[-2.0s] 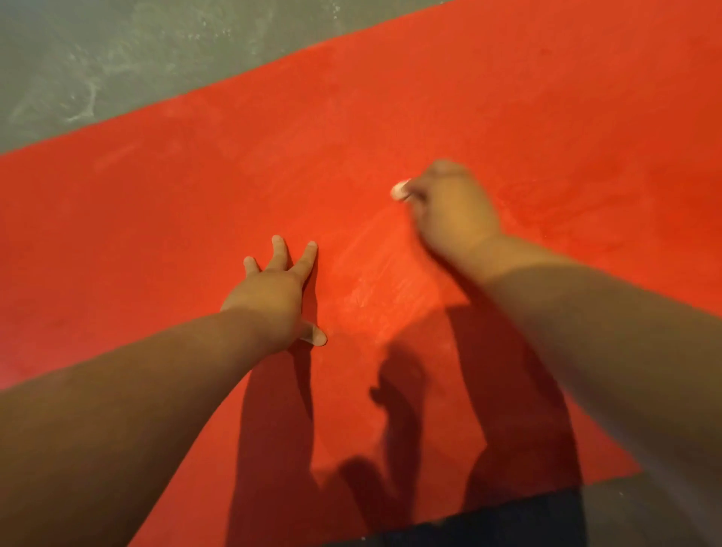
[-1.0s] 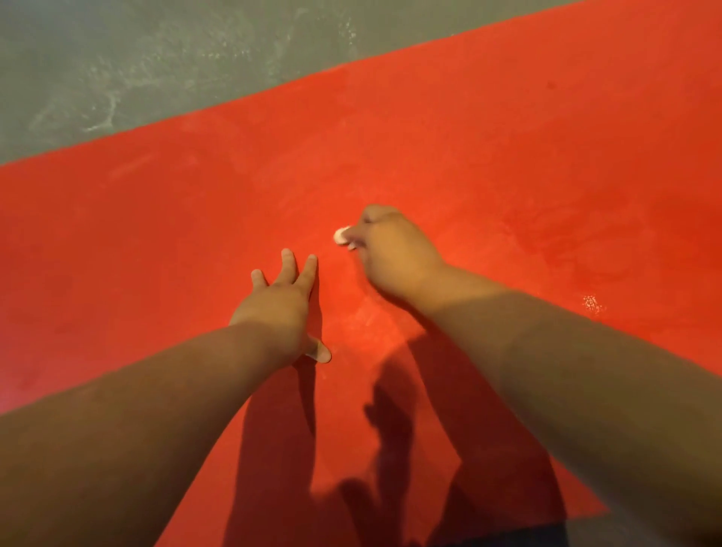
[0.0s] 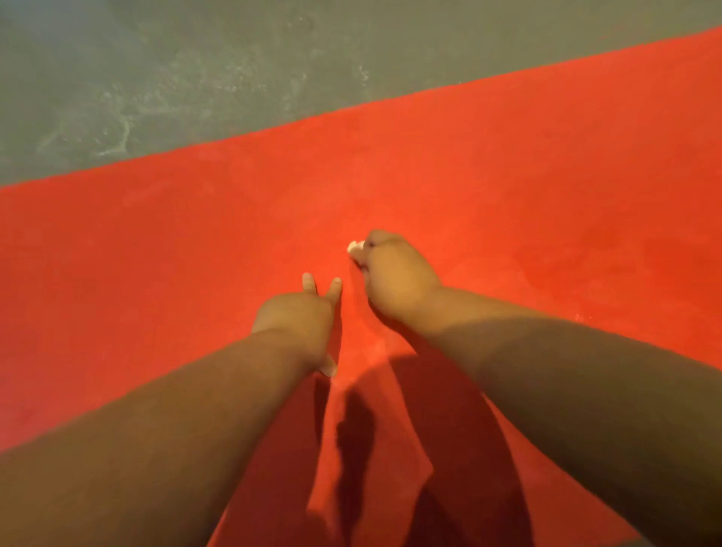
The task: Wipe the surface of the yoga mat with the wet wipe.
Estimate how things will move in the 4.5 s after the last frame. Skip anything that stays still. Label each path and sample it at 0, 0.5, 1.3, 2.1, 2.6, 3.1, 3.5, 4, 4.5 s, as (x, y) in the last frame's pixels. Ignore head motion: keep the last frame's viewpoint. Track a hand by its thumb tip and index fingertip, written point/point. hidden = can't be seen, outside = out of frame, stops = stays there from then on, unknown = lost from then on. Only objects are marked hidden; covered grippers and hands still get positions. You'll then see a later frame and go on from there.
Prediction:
crumpled white wet wipe: (355, 247) (346, 234) (456, 171) (389, 167) (376, 151) (355, 129) (327, 121) (345, 115) (360, 174)
left hand: (330, 368)/(338, 273) (315, 328)/(334, 236) (319, 265)/(323, 177) (326, 199)/(322, 162) (319, 183)/(306, 150) stops
right hand: (364, 258)/(355, 253) (357, 248)/(349, 231) (464, 177)/(461, 177) (401, 170)/(392, 165) (386, 155)/(379, 152) (366, 127)/(356, 126) (337, 122)/(328, 124) (355, 121)/(351, 124) (372, 181)/(359, 179)

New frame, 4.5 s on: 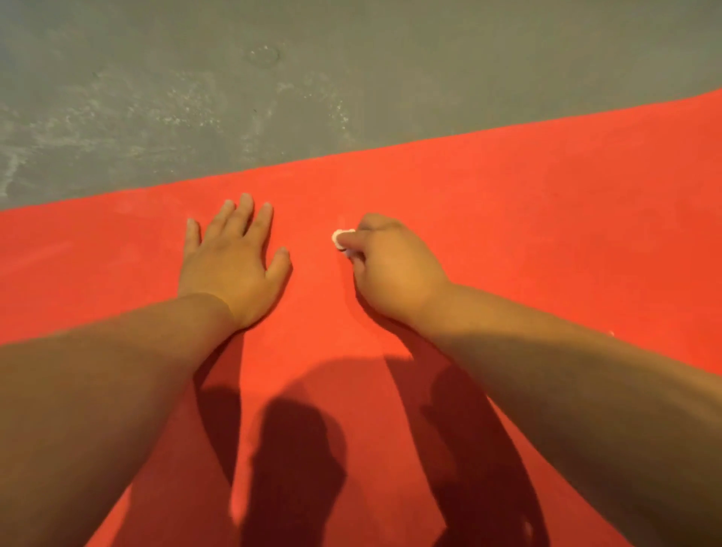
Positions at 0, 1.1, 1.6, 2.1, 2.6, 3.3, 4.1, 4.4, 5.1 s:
crumpled white wet wipe: (341, 238) (665, 462) outside outside outside outside outside outside (690, 466)
left hand: (283, 245)/(264, 201) (579, 396)/(541, 392) outside (681, 508)/(678, 453) (544, 530)/(598, 408) (537, 523)/(595, 407) (511, 476)/(548, 365) (498, 482)/(536, 350) (487, 481)/(543, 354)
right hand: (357, 249)/(339, 244) (643, 467)/(662, 470) outside outside outside outside outside outside (702, 476)/(679, 460)

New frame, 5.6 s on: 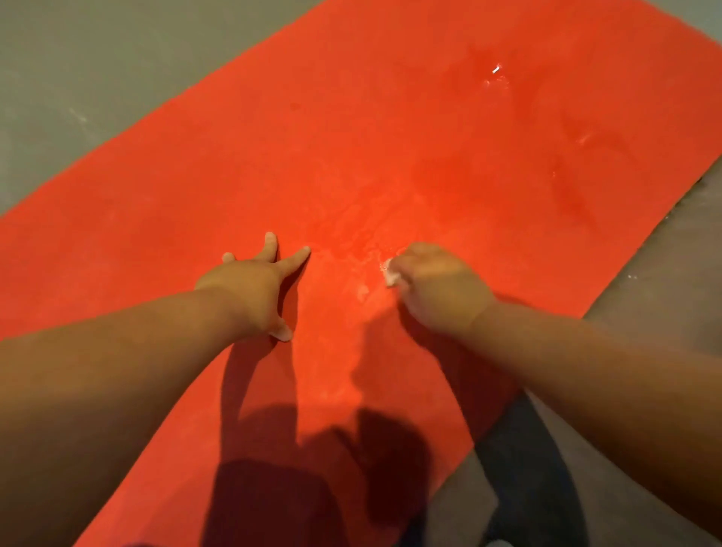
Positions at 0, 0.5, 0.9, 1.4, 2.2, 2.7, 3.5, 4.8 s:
crumpled white wet wipe: (390, 273) (371, 259) (343, 260) (331, 238) (384, 183) (355, 169) (288, 216) (356, 227)
left hand: (289, 340)/(308, 241) (262, 312)/(256, 210) (262, 312)/(258, 210) (257, 314)/(253, 208) (257, 314)/(251, 212) (259, 312)/(242, 215) (260, 312)/(236, 217) (350, 230)/(355, 229)
right hand: (405, 274)/(393, 275) (385, 262)/(378, 264) (359, 272)/(354, 277) (342, 248)/(337, 253) (384, 185)/(390, 190) (357, 174)/(361, 177) (298, 220)/(305, 230) (373, 161)/(370, 144)

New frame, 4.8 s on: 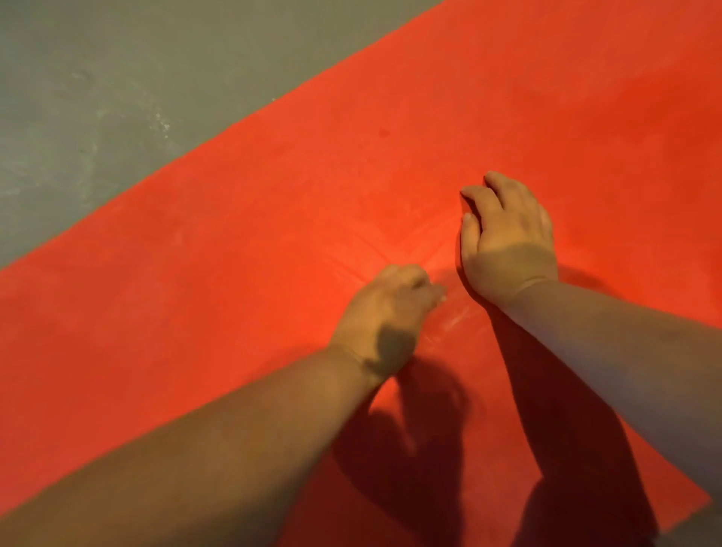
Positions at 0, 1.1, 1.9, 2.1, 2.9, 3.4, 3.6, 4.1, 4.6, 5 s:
crumpled white wet wipe: (439, 298) (420, 241) (410, 203) (410, 203) (510, 152) (490, 149) (460, 170) (497, 151) (511, 186) (504, 222)
left hand: (431, 300)/(436, 296) (414, 243)/(414, 242) (378, 239)/(398, 174) (319, 247)/(296, 198) (321, 247)/(301, 193) (320, 258)/(303, 187) (320, 258)/(304, 186) (319, 258)/(302, 184) (316, 257)/(302, 184) (389, 345)/(378, 244)
right hand: (472, 215)/(470, 190) (470, 213)/(469, 190) (474, 220)/(469, 189) (460, 218)/(462, 177) (522, 151)/(530, 153) (485, 146)/(488, 136) (466, 163)/(464, 163) (508, 154)/(497, 150) (523, 197)/(509, 190) (519, 234)/(506, 231)

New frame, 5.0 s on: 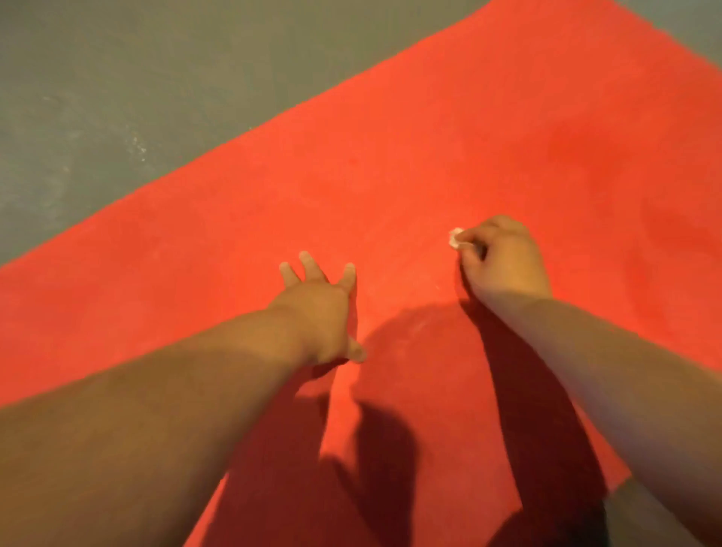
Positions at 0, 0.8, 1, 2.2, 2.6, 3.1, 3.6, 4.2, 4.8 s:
crumpled white wet wipe: (457, 238) (450, 293) (534, 249) (519, 297) (580, 292) (561, 361) (585, 275) (356, 251) (373, 175)
left hand: (360, 351)/(347, 259) (359, 361)/(350, 256) (358, 359)/(349, 255) (400, 394)/(372, 286) (398, 390)/(374, 283) (383, 397)/(379, 293) (369, 354)/(349, 245) (339, 288)/(294, 192) (307, 280)/(286, 197)
right hand: (470, 248)/(459, 246) (466, 299)/(455, 298) (552, 254)/(541, 249) (529, 308)/(520, 308) (597, 301)/(585, 295) (580, 374)/(562, 362) (615, 286)/(586, 274) (372, 260)/(364, 265) (385, 178)/(373, 182)

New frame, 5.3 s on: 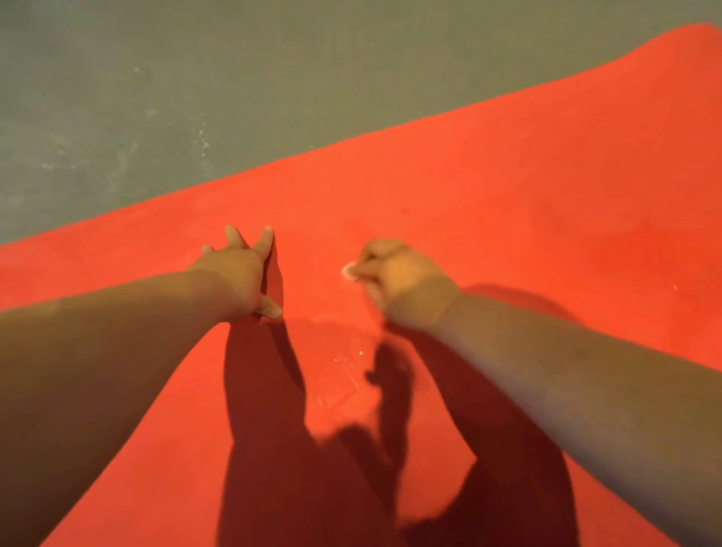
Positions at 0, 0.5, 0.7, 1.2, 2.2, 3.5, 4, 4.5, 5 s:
crumpled white wet wipe: (349, 271) (320, 281) (448, 179) (413, 168) (387, 139) (344, 180) (361, 201) (392, 256) (377, 300)
left hand: (279, 316)/(268, 222) (278, 317)/(269, 224) (277, 316)/(269, 225) (277, 318)/(270, 219) (278, 317)/(267, 210) (362, 290)/(320, 194) (361, 291)/(324, 188) (361, 292)/(326, 190) (329, 318)/(345, 229)
right hand: (365, 281)/(355, 280) (340, 291)/(329, 292) (457, 178)/(456, 183) (420, 175)/(416, 173) (398, 141)/(396, 144) (353, 181)/(355, 185) (378, 211)/(368, 207) (403, 264)/(397, 267) (394, 317)/(387, 321)

